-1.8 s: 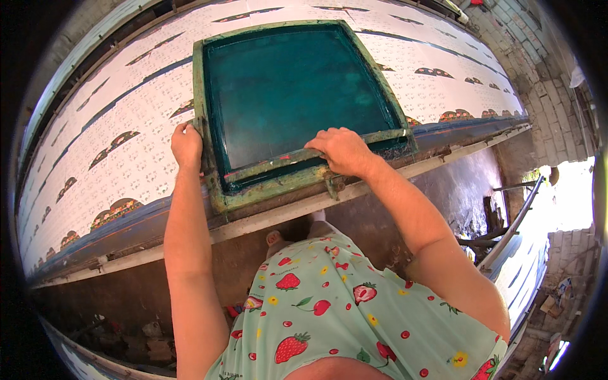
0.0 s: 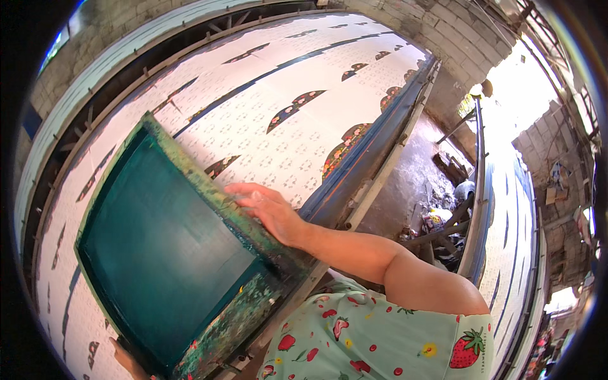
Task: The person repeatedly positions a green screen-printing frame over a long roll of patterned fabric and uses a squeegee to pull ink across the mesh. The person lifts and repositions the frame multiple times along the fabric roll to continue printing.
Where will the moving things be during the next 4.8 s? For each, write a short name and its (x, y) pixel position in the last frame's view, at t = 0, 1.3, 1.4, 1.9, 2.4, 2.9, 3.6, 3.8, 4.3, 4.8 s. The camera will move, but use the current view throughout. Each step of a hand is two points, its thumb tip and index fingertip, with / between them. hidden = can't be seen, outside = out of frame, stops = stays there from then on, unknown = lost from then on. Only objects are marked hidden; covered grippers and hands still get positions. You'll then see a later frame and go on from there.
green screen-printing frame: (171, 245) (338, 92) (343, 90) (343, 92) (342, 99) (334, 109) (338, 109) (336, 109) (331, 109) (327, 109)
paint-stained wooden squeegee: (226, 325) (384, 136) (387, 133) (388, 130) (383, 133) (367, 127) (385, 136) (375, 128) (312, 85) (280, 66)
left hand: (108, 336)/(125, 341) (254, 157)/(259, 165) (263, 151)/(266, 160) (274, 145)/(279, 153) (275, 144)/(279, 157) (278, 137)/(277, 154) (286, 132)/(277, 146) (285, 135)/(278, 148) (285, 144)/(281, 156) (285, 149)/(275, 162)
right hand: (250, 195)/(230, 189) (388, 76)/(377, 79) (392, 75)/(381, 79) (388, 86)/(382, 82) (396, 129)/(386, 124) (380, 124)/(371, 125) (394, 132)/(382, 129) (381, 124)/(371, 122) (316, 86)/(305, 84) (284, 66)/(274, 64)

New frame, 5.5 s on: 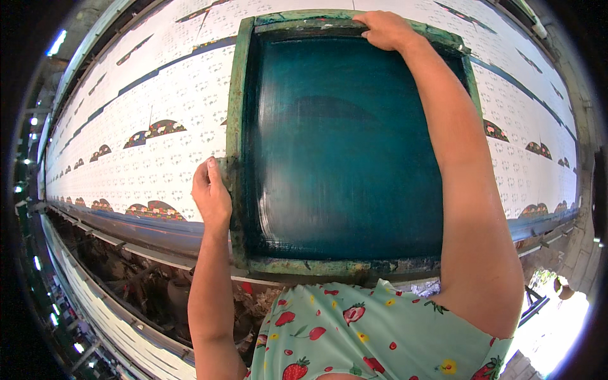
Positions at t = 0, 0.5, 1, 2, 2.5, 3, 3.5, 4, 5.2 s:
green screen-printing frame: (351, 142) (355, 157) (363, 144) (382, 143) (393, 146) (440, 149) (533, 170) (555, 174) (526, 165)
paint-stained wooden squeegee: (363, 28) (367, 133) (365, 244) (362, 245) (376, 250) (412, 241) (511, 228) (541, 226) (545, 226)
left hand: (209, 160)/(211, 160) (212, 147)/(223, 159) (213, 133)/(219, 134) (196, 145)/(193, 163) (200, 145)/(211, 165) (201, 124)/(227, 147) (420, 104)/(425, 127) (520, 153)/(506, 152) (514, 161)/(505, 161)
right hand: (367, 31)/(355, 21) (374, 138)/(362, 126) (363, 246)/(356, 234) (463, 209)/(477, 184) (489, 199)/(484, 181) (537, 199)/(529, 172) (570, 192)/(562, 176) (571, 194)/(567, 185) (544, 230)/(547, 222)

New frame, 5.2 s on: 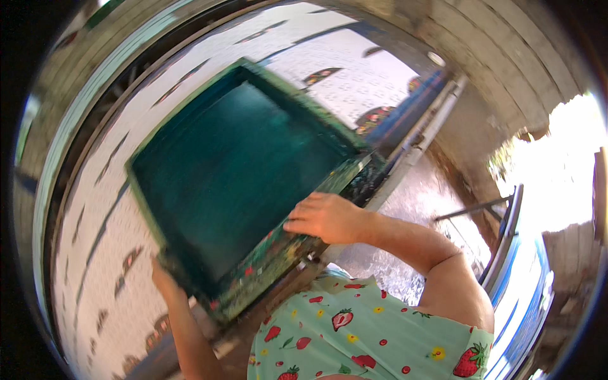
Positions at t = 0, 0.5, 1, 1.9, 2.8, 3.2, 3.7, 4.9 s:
green screen-printing frame: (242, 180) (241, 168) (243, 167) (242, 181) (244, 181) (247, 171) (246, 167) (258, 166)
paint-stained wooden squeegee: (293, 233) (286, 226) (263, 205) (183, 110) (215, 148) (270, 213) (298, 239) (320, 206)
left hand: (151, 253)/(167, 248) (157, 238)/(165, 240) (157, 240)/(165, 240) (159, 257)/(157, 260) (156, 248)/(154, 251) (156, 240)/(161, 245) (155, 238)/(161, 248) (150, 256)/(168, 264)
right hand: (309, 231)/(289, 226) (301, 225)/(284, 224) (274, 199)/(252, 201) (195, 108)/(181, 108) (225, 147)/(215, 145) (281, 212)/(265, 209) (293, 256)/(281, 233) (378, 111)/(356, 113)

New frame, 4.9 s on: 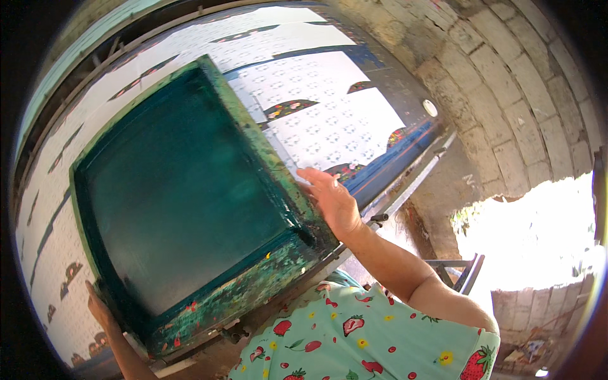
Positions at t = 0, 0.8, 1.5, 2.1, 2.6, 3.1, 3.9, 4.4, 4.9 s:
green screen-printing frame: (190, 204) (271, 132) (322, 100) (352, 112) (355, 115) (374, 99) stops
paint-stained wooden squeegee: (236, 293) (384, 191) (394, 155) (416, 146) (415, 143) (441, 128) (410, 138) (411, 133) (411, 131)
small round white lid: (430, 108) (430, 108) (425, 107) (460, 113) (455, 100) (452, 110) (299, 234) (284, 336) hidden
left hand: (86, 281)/(103, 288) (112, 213)/(127, 212) (266, 135)/(253, 139) (320, 123)/(309, 128) (326, 126)/(314, 132) (388, 117)/(363, 98) (287, 238)/(261, 242) (271, 341)/(275, 344) (270, 291)/(251, 302)
right hand: (332, 178)/(305, 170) (403, 101)/(384, 93) (417, 117)/(416, 99) (452, 114)/(461, 105) (446, 103)/(454, 92) (432, 136)/(442, 99) (429, 139)/(424, 131) (422, 130)/(414, 124) (419, 133)/(410, 129)

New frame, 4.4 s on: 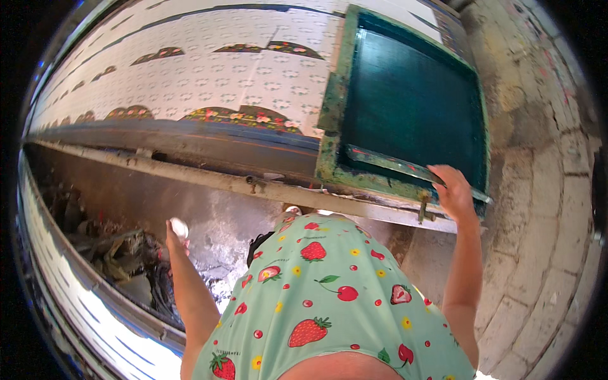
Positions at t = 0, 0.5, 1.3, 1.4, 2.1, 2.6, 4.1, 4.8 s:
green screen-printing frame: (414, 114) (414, 114) (417, 119) (417, 118) (419, 105) (413, 102) (422, 124) (427, 113)
paint-stained wooden squeegee: (420, 173) (423, 172) (425, 113) (425, 106) (423, 59) (418, 43) (420, 188) (413, 186)
left hand: (166, 219)/(171, 229) (157, 151)/(143, 144) (317, 79)/(321, 70) (317, 79)/(322, 70) (314, 79)/(319, 69) (314, 81)/(322, 71) (322, 67)/(319, 62) (298, 68)/(287, 82)
right hand: (437, 182)/(432, 167) (430, 182)/(425, 170) (424, 120)/(417, 104) (425, 113)/(417, 97) (423, 63)/(416, 51) (416, 46)/(409, 36) (406, 195)/(411, 173) (488, 181)/(485, 166)

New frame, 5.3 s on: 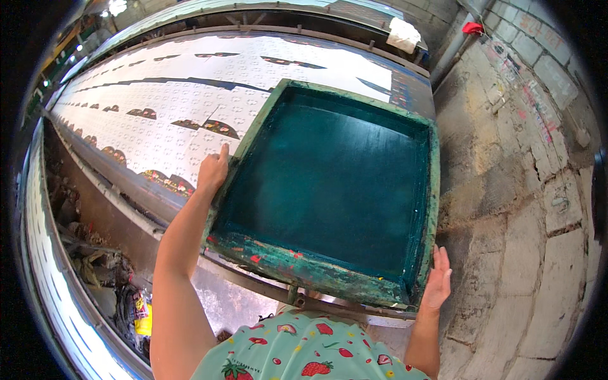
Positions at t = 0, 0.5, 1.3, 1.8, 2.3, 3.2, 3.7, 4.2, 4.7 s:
green screen-printing frame: (328, 192) (360, 191) (304, 322) (313, 323) (328, 294) (364, 170) (381, 118) (398, 75) (398, 64)
paint-stained wooden squeegee: (309, 271) (354, 280) (372, 346) (389, 327) (403, 302) (421, 211) (428, 163) (436, 114) (433, 99)
left hand: (226, 147)/(221, 165) (208, 145)/(206, 164) outside/(206, 376) outside outside (288, 355)/(284, 330) (308, 287)/(271, 293) (379, 158)/(336, 175) (369, 133)/(347, 147)
right hand: (451, 270)/(441, 248) (487, 246)/(476, 219) (457, 207)/(434, 188) (420, 178)/(391, 168) (429, 154)/(401, 149) (427, 110)/(405, 107) (431, 86)/(413, 83) (437, 63)/(420, 60) (436, 52)/(422, 49)

